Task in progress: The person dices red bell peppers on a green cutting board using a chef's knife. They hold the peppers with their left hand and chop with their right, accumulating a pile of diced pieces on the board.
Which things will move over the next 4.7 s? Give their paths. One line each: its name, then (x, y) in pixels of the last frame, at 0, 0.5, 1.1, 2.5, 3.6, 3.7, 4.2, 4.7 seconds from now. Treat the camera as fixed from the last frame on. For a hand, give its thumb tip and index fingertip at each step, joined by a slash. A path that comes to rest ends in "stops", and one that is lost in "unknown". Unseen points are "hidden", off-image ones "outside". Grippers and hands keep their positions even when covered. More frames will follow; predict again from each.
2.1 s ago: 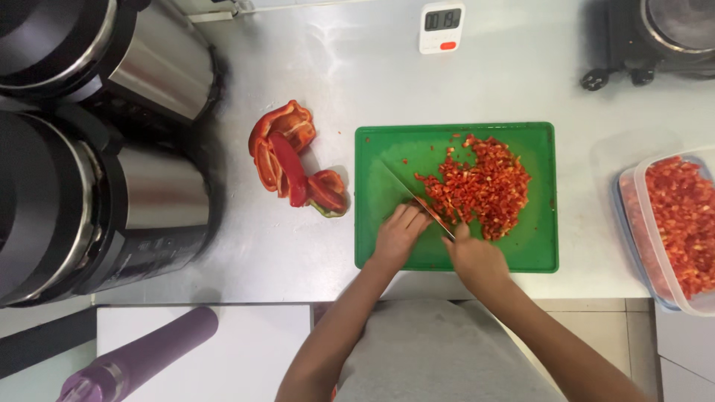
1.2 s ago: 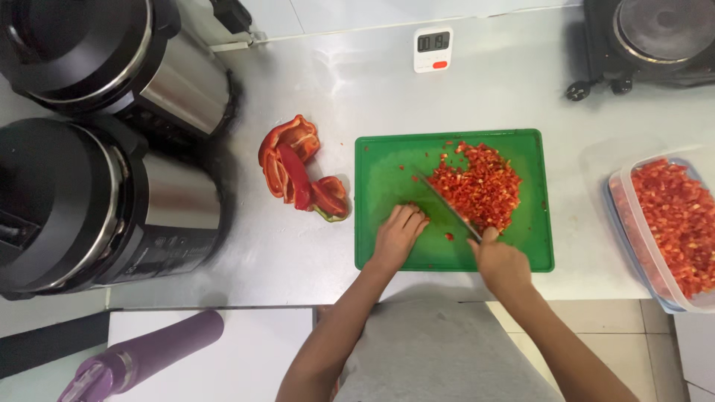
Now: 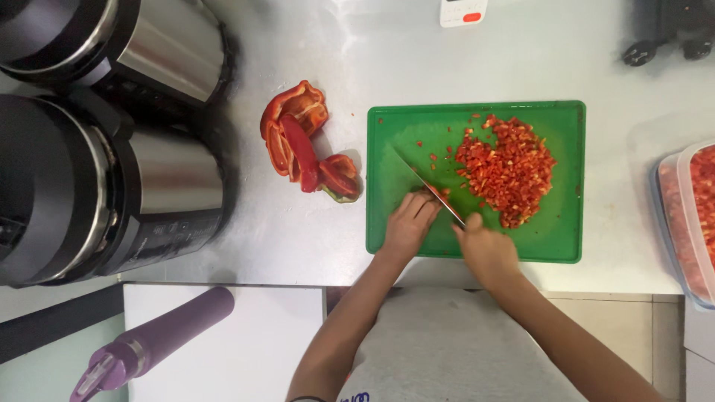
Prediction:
chef's knife with black handle: (439, 197) (448, 202) (434, 194) (460, 181) (463, 202) (459, 202) (460, 202) (457, 196)
bunch of red pepper strips: (433, 195) (436, 195) (434, 194) (456, 184) (445, 190) stops
left hand: (439, 211)/(438, 205) (439, 208)/(437, 200) (435, 209)/(438, 201) (455, 199)/(455, 194) (450, 198)/(444, 200) (449, 199)/(446, 199) (446, 201)/(449, 197) (444, 202)/(448, 199)
right hand: (454, 233)/(476, 237) (463, 241)/(487, 244) (450, 228)/(471, 230) (465, 217)/(487, 221) (481, 238)/(506, 238) (476, 235)/(500, 236) (479, 235)/(504, 237) (476, 222)/(497, 222)

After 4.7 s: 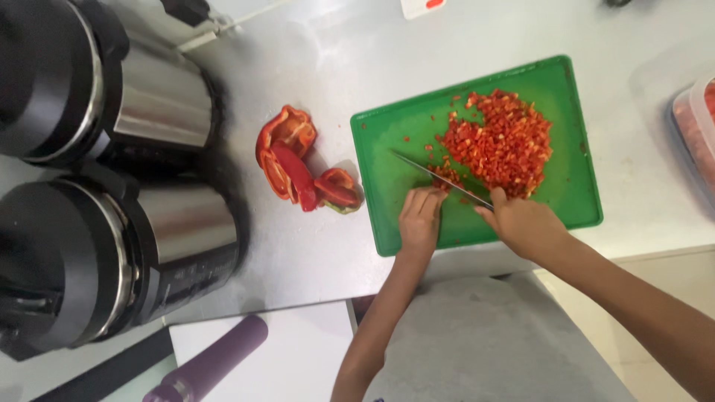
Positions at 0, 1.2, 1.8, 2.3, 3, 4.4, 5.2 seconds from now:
chef's knife with black handle: (456, 186) (457, 197) (446, 198) (446, 205) (452, 203) (458, 178) (454, 174)
right hand: (480, 209)/(503, 206) (485, 218)/(501, 217) (471, 220)/(484, 221) (479, 224)/(486, 223) (486, 226)/(494, 228) (479, 210)/(494, 213) (468, 197)/(485, 201)

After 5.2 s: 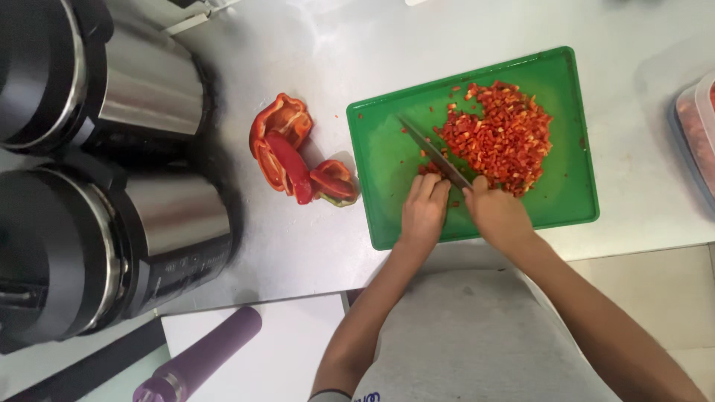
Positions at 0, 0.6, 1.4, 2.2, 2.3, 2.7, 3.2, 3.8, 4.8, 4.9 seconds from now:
chef's knife with black handle: (449, 170) (450, 168) (443, 173) (475, 196) (490, 203) (530, 188) (459, 176) (448, 206) (432, 175) (420, 173)
bunch of red pepper strips: (433, 171) (433, 173) (433, 174) (446, 179) (446, 179) (434, 176) (429, 177) (435, 174) hidden hidden
left hand: (446, 192)/(447, 183) (429, 171)/(429, 160) (424, 168)/(425, 164) (442, 199)/(468, 174) (431, 194)/(458, 166) (440, 183)/(440, 172) (435, 200)/(438, 180) (392, 191)/(380, 173) (411, 193)/(403, 175) (410, 194)/(403, 175)
right hand: (464, 193)/(480, 197) (469, 198)/(486, 202) (458, 198)/(474, 201) (497, 231)/(518, 207) (516, 242)/(539, 215) (565, 244)/(569, 221) (490, 195)/(473, 173) (475, 238)/(482, 232) (443, 209)/(452, 208) (434, 205)/(444, 206)

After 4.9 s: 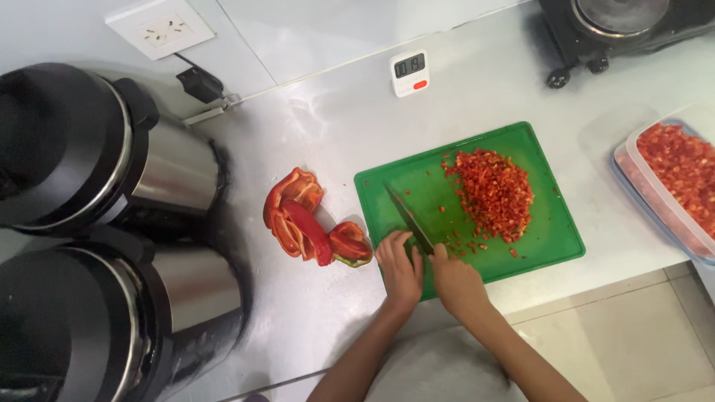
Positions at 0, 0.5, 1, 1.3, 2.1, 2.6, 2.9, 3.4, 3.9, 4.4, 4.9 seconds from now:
chef's knife with black handle: (418, 231) (448, 253) (474, 258) (504, 246) (486, 232) (482, 241) (487, 238) (474, 236) (479, 232) (497, 235) (578, 268)
left hand: (416, 248)/(408, 231) (412, 248)/(406, 232) (425, 214)/(424, 202) (463, 162)/(473, 149) (448, 234)/(452, 213) (450, 238)/(454, 220) (449, 236)/(455, 217) (447, 219)/(447, 214) (448, 217)/(445, 213) (488, 247)/(504, 226) (450, 219)/(455, 207)
right hand: (435, 259)/(444, 259) (470, 287)/(475, 281) (509, 289)/(515, 286) (532, 283)/(534, 277) (515, 267)/(515, 263) (509, 273)/(511, 268) (512, 274)/(513, 269) (519, 285)/(496, 244) (503, 264)/(494, 229) (522, 272)/(539, 248) (604, 303)/(614, 289)

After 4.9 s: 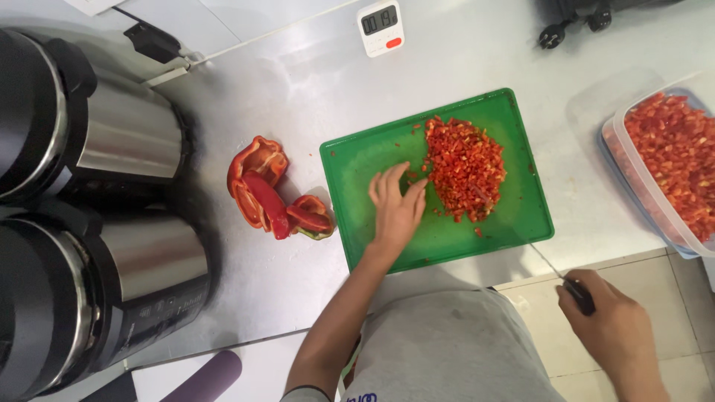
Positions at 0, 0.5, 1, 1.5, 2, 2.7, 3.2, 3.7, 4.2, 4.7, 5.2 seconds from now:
chef's knife with black handle: (540, 254) (484, 234) (463, 229) (451, 217) (434, 230) (413, 209) (433, 228) (448, 231) (433, 230) (401, 202) (413, 207)
small red bell pepper piece: (311, 214) (311, 214) (303, 221) (398, 229) (398, 223) (401, 221) (401, 217) (403, 218) (401, 219) (399, 216) (394, 219)
left hand: (418, 195)/(423, 184) (371, 222)/(373, 207) (307, 220)/(304, 208) (392, 220)/(366, 206) (390, 248)/(394, 230) (397, 249)/(400, 229) (397, 247)/(400, 228) (399, 246)/(400, 227) (399, 247)/(400, 232) stops
right hand: (559, 290)/(571, 277) (518, 262)/(520, 250) (491, 256)/(496, 244) (474, 269)/(472, 244) (459, 270)/(475, 269) (432, 241)/(454, 243) (453, 264)/(476, 265) (469, 269)/(491, 270) (456, 266)/(481, 268) (422, 234)/(446, 232) (435, 242)/(457, 241)

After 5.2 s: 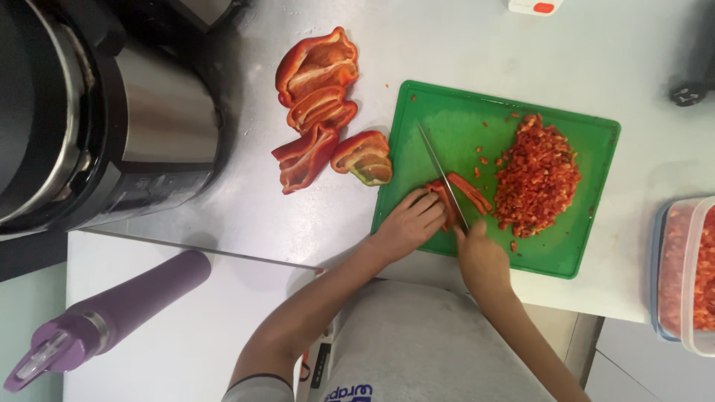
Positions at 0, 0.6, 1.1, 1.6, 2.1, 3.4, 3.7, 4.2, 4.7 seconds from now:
chef's knife with black handle: (450, 192) (458, 218) (440, 194) (452, 201) (451, 193) (460, 227) (455, 207) (446, 204) (459, 229)
right hand: (456, 235)/(477, 243) (469, 256)/(492, 263) (450, 232)/(471, 239) (460, 241)/(481, 244) (459, 230)/(482, 236) (470, 265)/(494, 270) (462, 248)/(485, 256) (455, 245)/(476, 252) (469, 275)/(485, 280)

